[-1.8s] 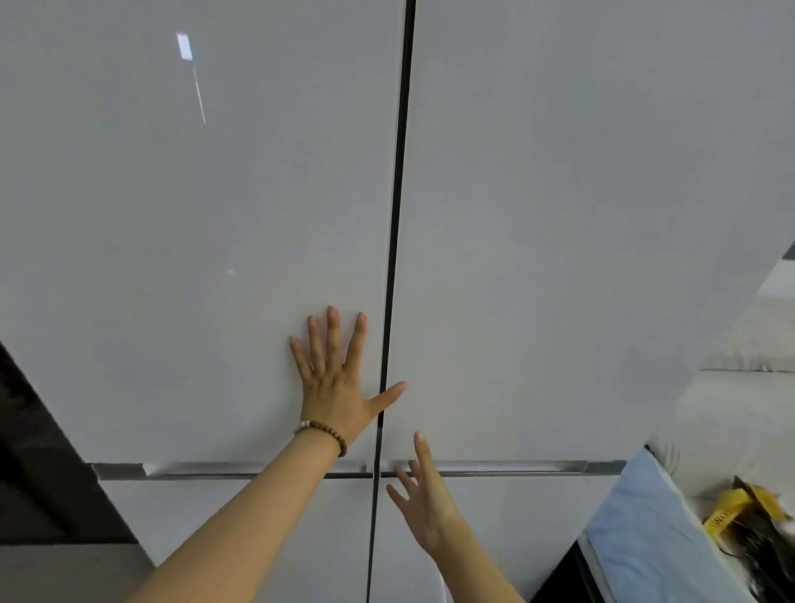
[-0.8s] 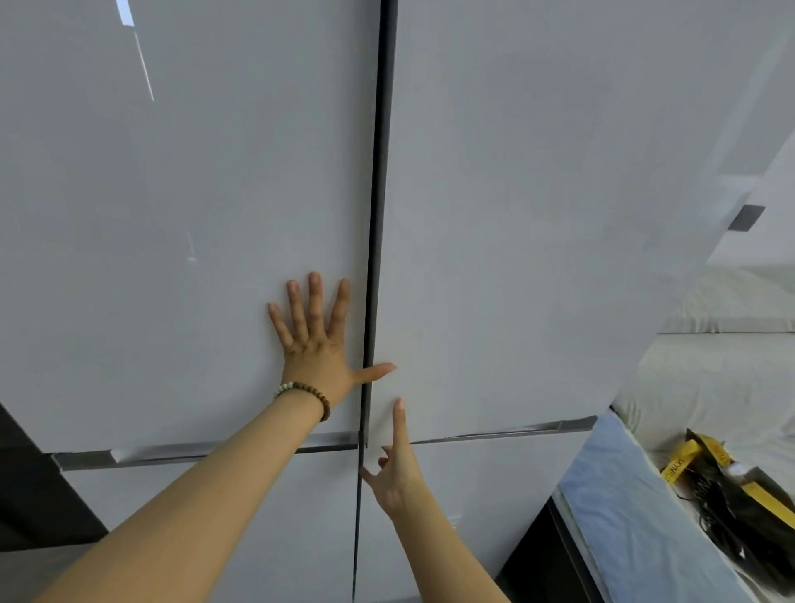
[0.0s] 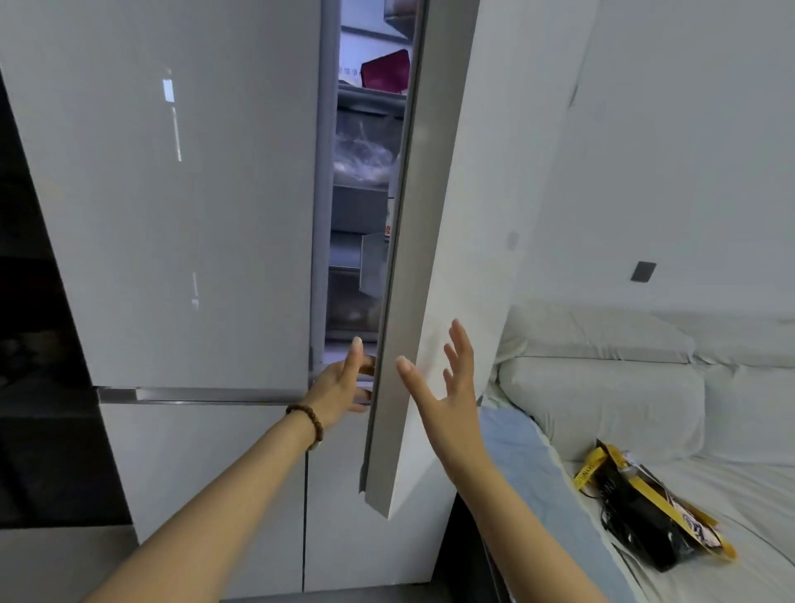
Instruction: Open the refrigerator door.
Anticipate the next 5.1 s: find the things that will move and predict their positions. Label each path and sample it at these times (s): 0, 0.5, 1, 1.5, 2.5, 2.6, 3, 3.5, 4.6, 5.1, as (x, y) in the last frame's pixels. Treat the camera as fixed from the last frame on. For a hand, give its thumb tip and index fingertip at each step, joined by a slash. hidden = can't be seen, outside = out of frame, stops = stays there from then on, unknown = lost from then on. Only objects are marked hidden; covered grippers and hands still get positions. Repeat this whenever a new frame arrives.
white refrigerator door with snack bag rack: (466, 230) (627, 223) (641, 211) (467, 334) (467, 334) (467, 334) (467, 334) (467, 334) hidden hidden
white refrigerator door with clear racks: (174, 199) (174, 199) (174, 199) (174, 199) (174, 199) (174, 199) (193, 226) (160, 208) outside outside
left hand: (362, 339)/(382, 361) (554, 339)/(513, 276) (662, 351)/(652, 285) (512, 361)/(490, 316) (273, 326)/(258, 290) (277, 330)/(259, 291) (278, 329)/(258, 293) (267, 333)/(218, 291) outside outside
right hand: (400, 362)/(454, 315) (617, 366)/(704, 330) (726, 349)/(793, 336) (669, 337)/(751, 284) (306, 349)/(305, 365) (306, 348)/(301, 366) (306, 343)/(295, 364) (286, 375)/(304, 385) outside outside

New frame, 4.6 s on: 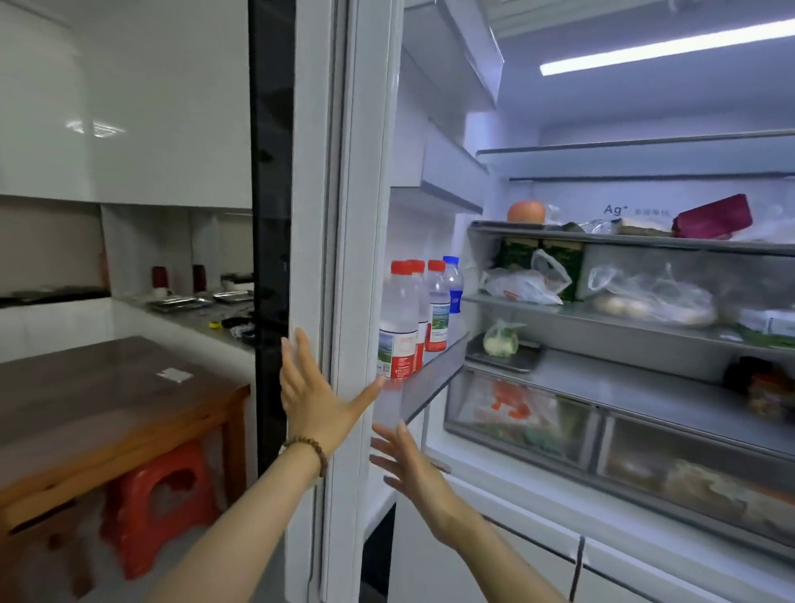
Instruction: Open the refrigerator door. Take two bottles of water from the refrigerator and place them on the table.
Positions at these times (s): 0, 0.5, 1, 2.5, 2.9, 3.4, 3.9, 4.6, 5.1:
white refrigerator door with clear racks: (379, 267) (352, 260) (375, 239) stops
red-capped water bottle with red label: (397, 326) (397, 326) (397, 326) (322, 333) (330, 250) (141, 300) outside outside outside
red-capped water bottle with red label: (419, 318) (419, 318) (419, 318) (354, 329) (392, 266) (265, 293) (47, 354) (5, 360) (23, 381)
left hand: (385, 379)/(298, 327) (306, 361)/(248, 308) (316, 322)/(269, 270) (385, 267)/(380, 266) (410, 165)/(409, 169) (154, 149)/(172, 170) outside outside outside
right hand: (396, 420)/(371, 422) (313, 395)/(298, 399) (355, 381)/(329, 403) (392, 267)/(385, 262) (448, 185)/(433, 184) (263, 149)/(242, 162) outside outside outside/(2, 336)

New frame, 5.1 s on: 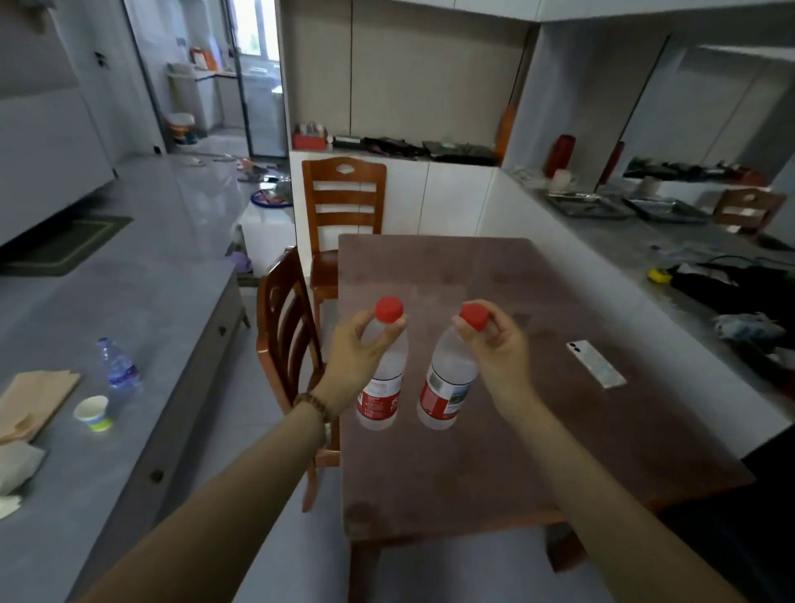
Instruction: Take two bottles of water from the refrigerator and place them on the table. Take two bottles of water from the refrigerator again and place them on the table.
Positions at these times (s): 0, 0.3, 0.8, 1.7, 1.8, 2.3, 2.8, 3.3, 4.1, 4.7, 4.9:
red-capped water bottle with red label: (383, 367) (397, 348) (398, 357) (392, 364) stops
red-capped water bottle with red label: (452, 369) (442, 353) (432, 356) (428, 361) stops
left hand: (408, 319)/(408, 315) (413, 317)/(413, 312) (412, 328)/(414, 318) (408, 346)/(403, 330) (408, 347)/(404, 330) (416, 326)/(393, 299) (509, 402)/(516, 354) unknown
right hand: (451, 323)/(462, 306) (437, 318)/(446, 305) (426, 329)/(434, 316) (422, 351)/(429, 326) (422, 350)/(428, 326) (429, 341)/(440, 322) (574, 468)/(634, 448) unknown

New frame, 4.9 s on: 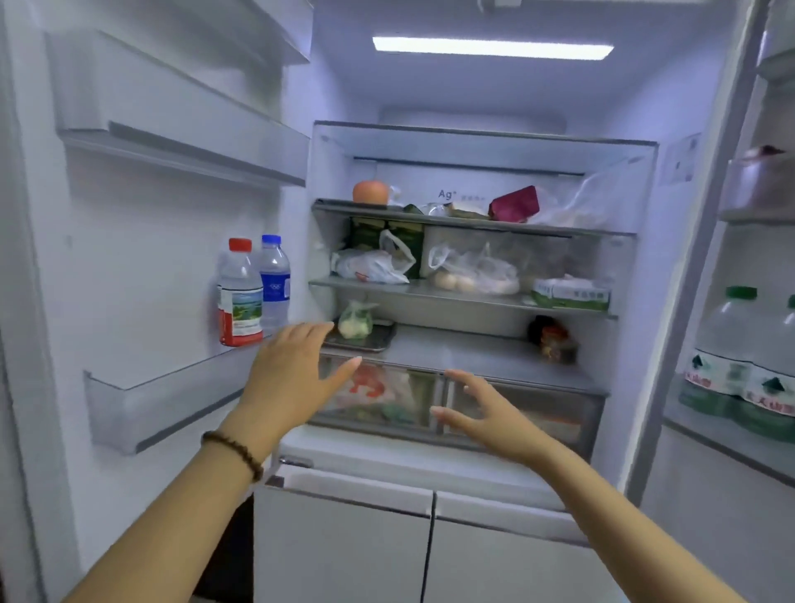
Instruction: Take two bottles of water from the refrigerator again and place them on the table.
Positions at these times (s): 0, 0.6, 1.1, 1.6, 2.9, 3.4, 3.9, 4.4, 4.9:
red-capped water bottle with landscape label: (240, 298) (240, 298) (245, 298) (245, 275) hidden hidden hidden outside outside
blue-capped water bottle: (272, 285) (272, 285) (277, 282) (283, 279) outside hidden outside outside outside
left hand: (362, 356)/(336, 316) (261, 287)/(211, 259) (268, 286)/(241, 274) (262, 263)/(234, 243) unknown
right hand: (429, 411)/(442, 368) (310, 301)/(319, 277) (272, 272)/(275, 260) (278, 272)/(272, 250) unknown

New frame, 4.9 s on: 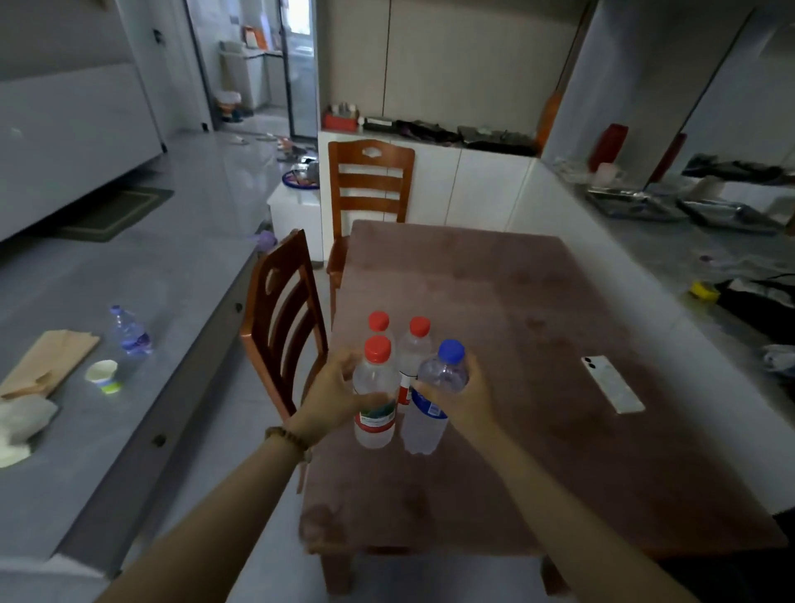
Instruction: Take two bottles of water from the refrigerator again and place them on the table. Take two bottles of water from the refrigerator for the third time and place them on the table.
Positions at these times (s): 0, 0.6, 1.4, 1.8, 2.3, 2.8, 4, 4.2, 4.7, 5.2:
red-capped water bottle with landscape label: (375, 394) (373, 395) (372, 396) (359, 410) stops
blue-capped water bottle: (434, 398) (413, 398) stops
left hand: (396, 394)/(380, 354) (388, 400)/(382, 360) (383, 402)/(378, 361) (368, 378)/(353, 348) outside unknown
right hand: (410, 382)/(433, 358) (392, 388)/(411, 356) (393, 390)/(413, 355) (399, 367)/(425, 325) (61, 353)/(97, 277) unknown

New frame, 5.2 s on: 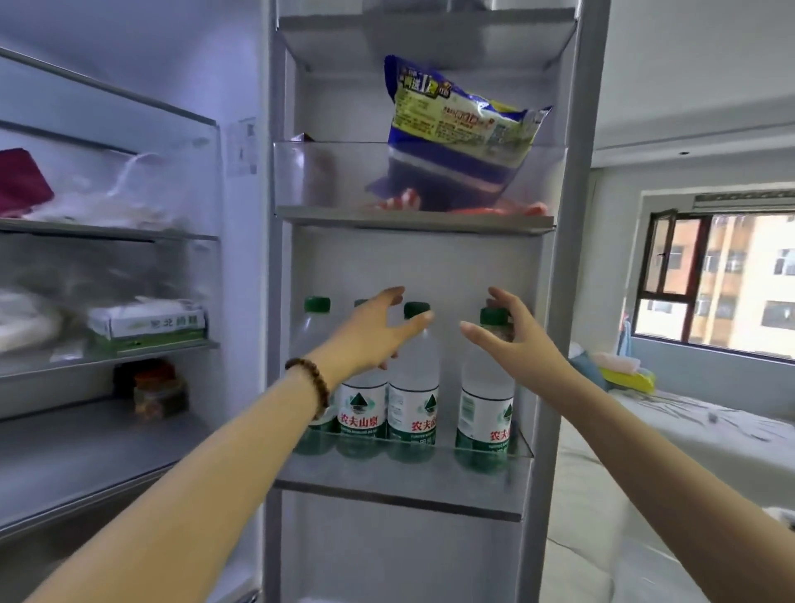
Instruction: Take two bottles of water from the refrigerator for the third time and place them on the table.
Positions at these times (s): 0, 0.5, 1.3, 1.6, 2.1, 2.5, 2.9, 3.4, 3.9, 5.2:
green-capped water bottle: (414, 383) (423, 387) (405, 355) (363, 373) hidden hidden hidden hidden hidden hidden
green-capped water bottle: (487, 390) (486, 391) (496, 352) (498, 339) outside hidden hidden hidden hidden hidden
left hand: (434, 310)/(407, 279) (457, 343)/(444, 324) (444, 315)/(419, 276) (406, 284)/(377, 258) unknown
right hand: (460, 323)/(487, 283) (467, 345)/(482, 317) (474, 323)/(508, 272) (489, 285)/(499, 233) outside/(123, 510) unknown

